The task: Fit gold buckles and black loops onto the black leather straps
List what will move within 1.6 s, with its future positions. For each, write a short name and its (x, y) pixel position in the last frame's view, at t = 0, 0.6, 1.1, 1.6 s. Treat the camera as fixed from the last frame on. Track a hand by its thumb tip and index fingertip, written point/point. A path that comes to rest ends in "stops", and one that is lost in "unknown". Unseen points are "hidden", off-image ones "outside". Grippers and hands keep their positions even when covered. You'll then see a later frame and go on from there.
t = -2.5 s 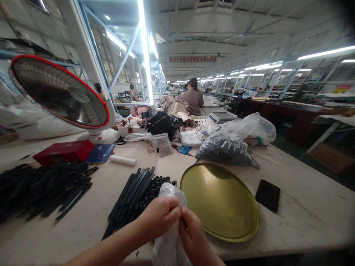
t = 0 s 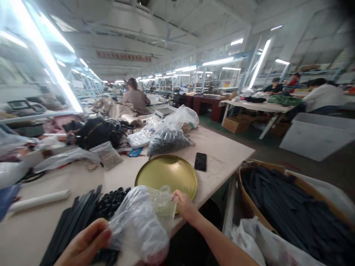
clear plastic bag: (143, 222) (143, 225) (156, 194) (163, 178)
white tissue-wrapped bundle of buckles: (144, 224) (140, 225) (155, 197) (162, 183)
left hand: (108, 230)/(106, 243) (112, 230)/(110, 240) (137, 192)/(140, 191) (143, 186)/(143, 187)
right hand: (176, 197)/(172, 201) (159, 211)/(167, 214) unknown

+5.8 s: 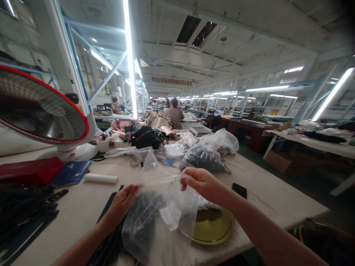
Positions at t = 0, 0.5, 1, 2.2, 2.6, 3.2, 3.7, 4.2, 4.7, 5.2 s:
clear plastic bag: (158, 218) (143, 163) (142, 157) (142, 160) stops
white tissue-wrapped bundle of buckles: (206, 202) (206, 202) (206, 202) (208, 188) (208, 192) (222, 181) (222, 174) (223, 176) (223, 178) (210, 175)
left hand: (140, 188)/(142, 188) (130, 163)/(130, 164) (127, 160)/(126, 157) (180, 198)/(185, 188) (183, 193)/(183, 190) (189, 171)/(187, 175) (195, 155)/(189, 158) (196, 149)/(191, 152) (183, 151)/(183, 151) (187, 173)/(187, 168)
right hand: (180, 183)/(180, 194) (191, 173)/(191, 172) (198, 194)/(196, 195) (217, 194)/(220, 192) (226, 200)/(230, 196) (195, 189)/(193, 182) (191, 186)/(187, 184) (194, 181)/(188, 177) (192, 193)/(191, 190) (186, 164)/(185, 166)

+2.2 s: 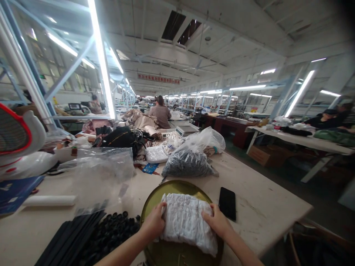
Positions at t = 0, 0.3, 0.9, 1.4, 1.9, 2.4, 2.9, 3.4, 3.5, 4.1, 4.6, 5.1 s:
white tissue-wrapped bundle of buckles: (186, 221) (188, 226) (195, 226) (191, 226) (191, 231) (192, 233) (185, 228) (188, 236) (188, 237) (187, 234) (193, 228) (193, 231)
left hand: (158, 220)/(166, 204) (162, 213)/(163, 207) (168, 185)/(165, 190) (173, 166)/(166, 170) (173, 158)/(167, 162) (157, 161)/(157, 162) (164, 189)/(165, 182) (162, 184)/(165, 180) (162, 180)/(165, 175) (163, 184)/(165, 185) (167, 223)/(164, 230) (162, 178)/(161, 181)
right hand: (204, 210)/(208, 205) (214, 219)/(220, 210) (176, 209)/(174, 198) (172, 203)/(167, 200) (175, 197)/(168, 191) (171, 215)/(171, 210) (163, 177)/(163, 180) (174, 181)/(175, 184) (173, 177)/(174, 180) (171, 186)/(172, 178) (210, 174)/(210, 172) (205, 183)/(204, 181)

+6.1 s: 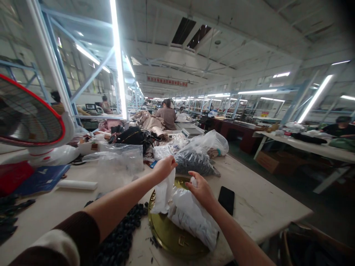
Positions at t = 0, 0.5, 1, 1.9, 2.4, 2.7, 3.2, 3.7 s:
white tissue-wrapped bundle of buckles: (191, 215) (188, 210) (189, 210) (194, 207) (195, 208) (193, 206) (194, 205) (196, 209)
left hand: (177, 165)/(175, 165) (170, 182)/(169, 183) (181, 164)/(184, 161) (172, 175)/(172, 177) unknown
right hand: (186, 183)/(187, 173) (183, 177)/(182, 178) (179, 177)/(180, 171) (193, 176)/(193, 179) (198, 179)/(197, 181) (198, 179)/(196, 180) (196, 181)/(195, 183) (196, 182)/(195, 186)

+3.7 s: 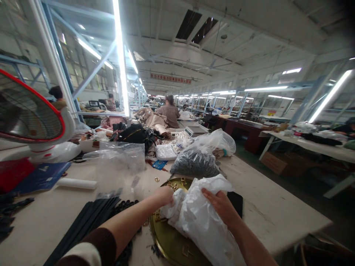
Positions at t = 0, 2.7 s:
white tissue-wrapped bundle of buckles: (202, 219) (196, 211)
right hand: (202, 189)/(201, 192) (198, 177)/(198, 180)

